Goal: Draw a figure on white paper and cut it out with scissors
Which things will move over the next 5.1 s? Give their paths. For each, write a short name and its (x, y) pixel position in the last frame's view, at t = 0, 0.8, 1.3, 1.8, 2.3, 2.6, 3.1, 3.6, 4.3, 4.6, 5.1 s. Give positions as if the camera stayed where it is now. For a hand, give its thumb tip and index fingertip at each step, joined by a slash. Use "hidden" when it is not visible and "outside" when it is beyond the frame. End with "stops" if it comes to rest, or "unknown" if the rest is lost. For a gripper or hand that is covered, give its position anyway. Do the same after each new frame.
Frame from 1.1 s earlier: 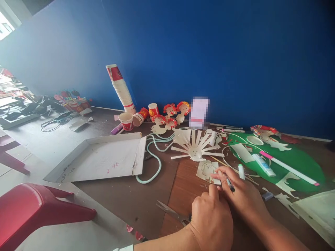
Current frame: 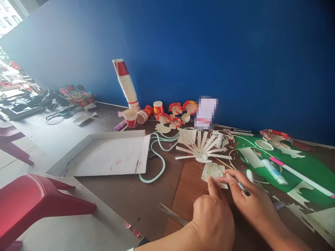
silver pen with black grip: (240, 186) (231, 176) (231, 170) (229, 170) (227, 170) (227, 170) (227, 169) (229, 169) stops
left hand: (219, 213)/(217, 188) (225, 221)/(218, 199) (225, 216)/(217, 198) (225, 218)/(217, 196) (223, 217)/(216, 202) (222, 217)/(215, 202) (223, 217)/(216, 202) (223, 217)/(216, 199) (224, 216)/(217, 196) (223, 216)/(217, 198) (223, 217)/(217, 201)
right hand: (227, 178)/(224, 175) (215, 175)/(213, 172) (216, 171)/(216, 172) stops

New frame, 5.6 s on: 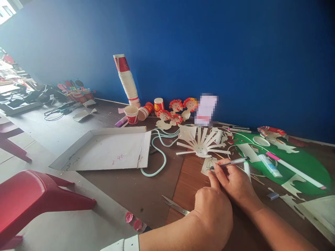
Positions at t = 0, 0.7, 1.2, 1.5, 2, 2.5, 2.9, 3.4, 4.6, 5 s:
silver pen with black grip: (229, 163) (231, 164) (231, 163) (232, 163) (233, 163) (233, 162) (234, 162) (234, 161) (236, 163) (232, 164)

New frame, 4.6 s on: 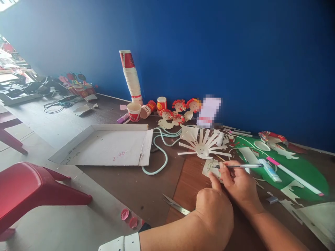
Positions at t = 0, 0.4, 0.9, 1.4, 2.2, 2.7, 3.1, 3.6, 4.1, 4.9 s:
silver pen with black grip: (238, 166) (233, 166) stops

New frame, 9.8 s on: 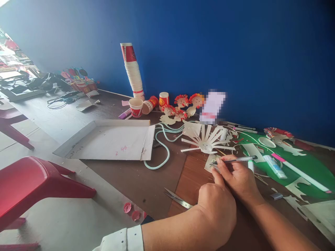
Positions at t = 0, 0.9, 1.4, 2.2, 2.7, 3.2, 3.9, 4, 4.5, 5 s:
silver pen with black grip: (234, 160) (235, 159) (236, 159) (237, 158) (238, 158) (242, 158) (237, 158) stops
right hand: (218, 161)/(219, 162) (219, 159)/(220, 161) (219, 159)/(220, 160) (220, 157)/(222, 159) (220, 157)/(222, 158) (223, 156)/(225, 159) (219, 158)/(222, 159) stops

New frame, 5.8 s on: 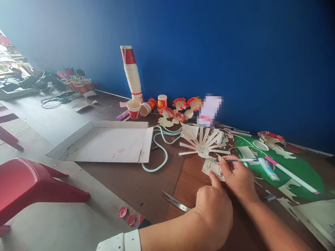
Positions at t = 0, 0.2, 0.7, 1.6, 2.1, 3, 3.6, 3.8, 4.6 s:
silver pen with black grip: (236, 160) (237, 160) (244, 162) (238, 160) stops

